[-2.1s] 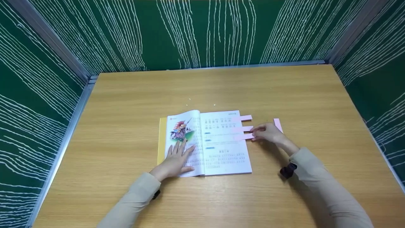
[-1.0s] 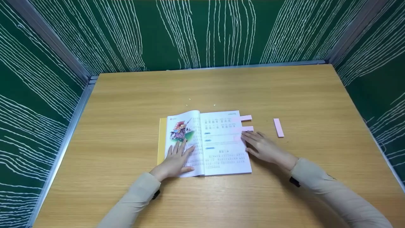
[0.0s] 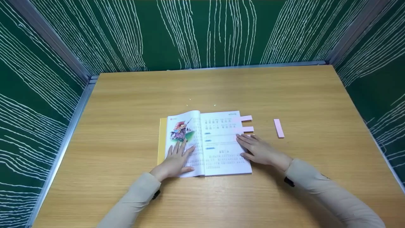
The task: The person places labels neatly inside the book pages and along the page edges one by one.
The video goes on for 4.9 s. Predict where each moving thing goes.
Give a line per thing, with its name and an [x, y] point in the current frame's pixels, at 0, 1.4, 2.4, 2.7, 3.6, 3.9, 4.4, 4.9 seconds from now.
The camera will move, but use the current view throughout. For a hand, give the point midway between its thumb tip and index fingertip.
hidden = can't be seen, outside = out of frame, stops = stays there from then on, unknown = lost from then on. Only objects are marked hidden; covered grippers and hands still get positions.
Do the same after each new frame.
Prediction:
right hand: [247, 145] [247, 148] [271, 137] [277, 135] [287, 130] stops

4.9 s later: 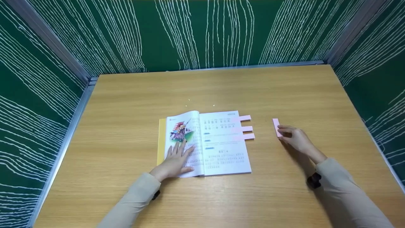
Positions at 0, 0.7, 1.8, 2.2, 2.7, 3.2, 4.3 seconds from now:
pink sticky label: [277, 127] [278, 127] [278, 126] [277, 125] [278, 124] [281, 123] [284, 120]
right hand: [286, 133] [286, 132] [288, 127] [289, 127] [289, 124] [294, 120] [301, 119]

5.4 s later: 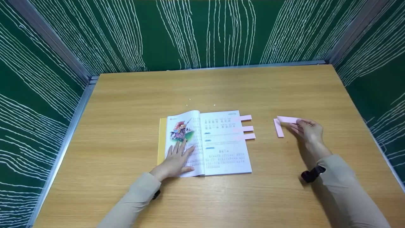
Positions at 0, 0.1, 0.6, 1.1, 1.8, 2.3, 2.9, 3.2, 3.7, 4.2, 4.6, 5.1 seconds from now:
pink sticky label: [289, 120] [288, 119] [284, 123] [278, 128] [269, 130] [264, 134] [260, 138] [257, 141] [251, 145] [248, 148] [246, 148] [245, 149]
right hand: [305, 119] [304, 119] [299, 120] [293, 122] [287, 126] [284, 129] [279, 134] [275, 135] [269, 138] [264, 140] stops

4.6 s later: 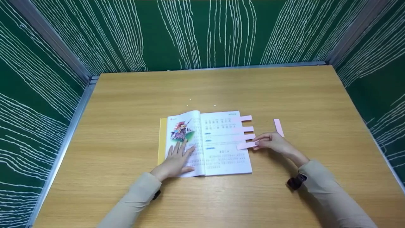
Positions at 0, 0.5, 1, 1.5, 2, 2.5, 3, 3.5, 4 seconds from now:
right hand: [262, 141] [262, 142] [263, 142] [268, 139] [258, 147] [252, 154] [252, 156] unknown

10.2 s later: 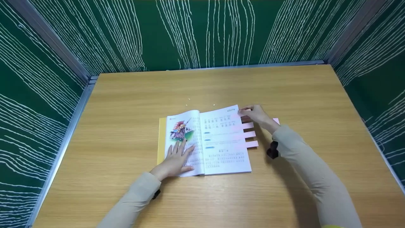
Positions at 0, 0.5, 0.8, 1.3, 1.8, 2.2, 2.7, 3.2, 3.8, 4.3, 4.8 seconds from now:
right hand: [247, 110] [248, 114] [251, 114] [253, 118] [252, 122] [251, 125] [250, 127] [247, 124] [235, 123] [218, 131] [211, 140]

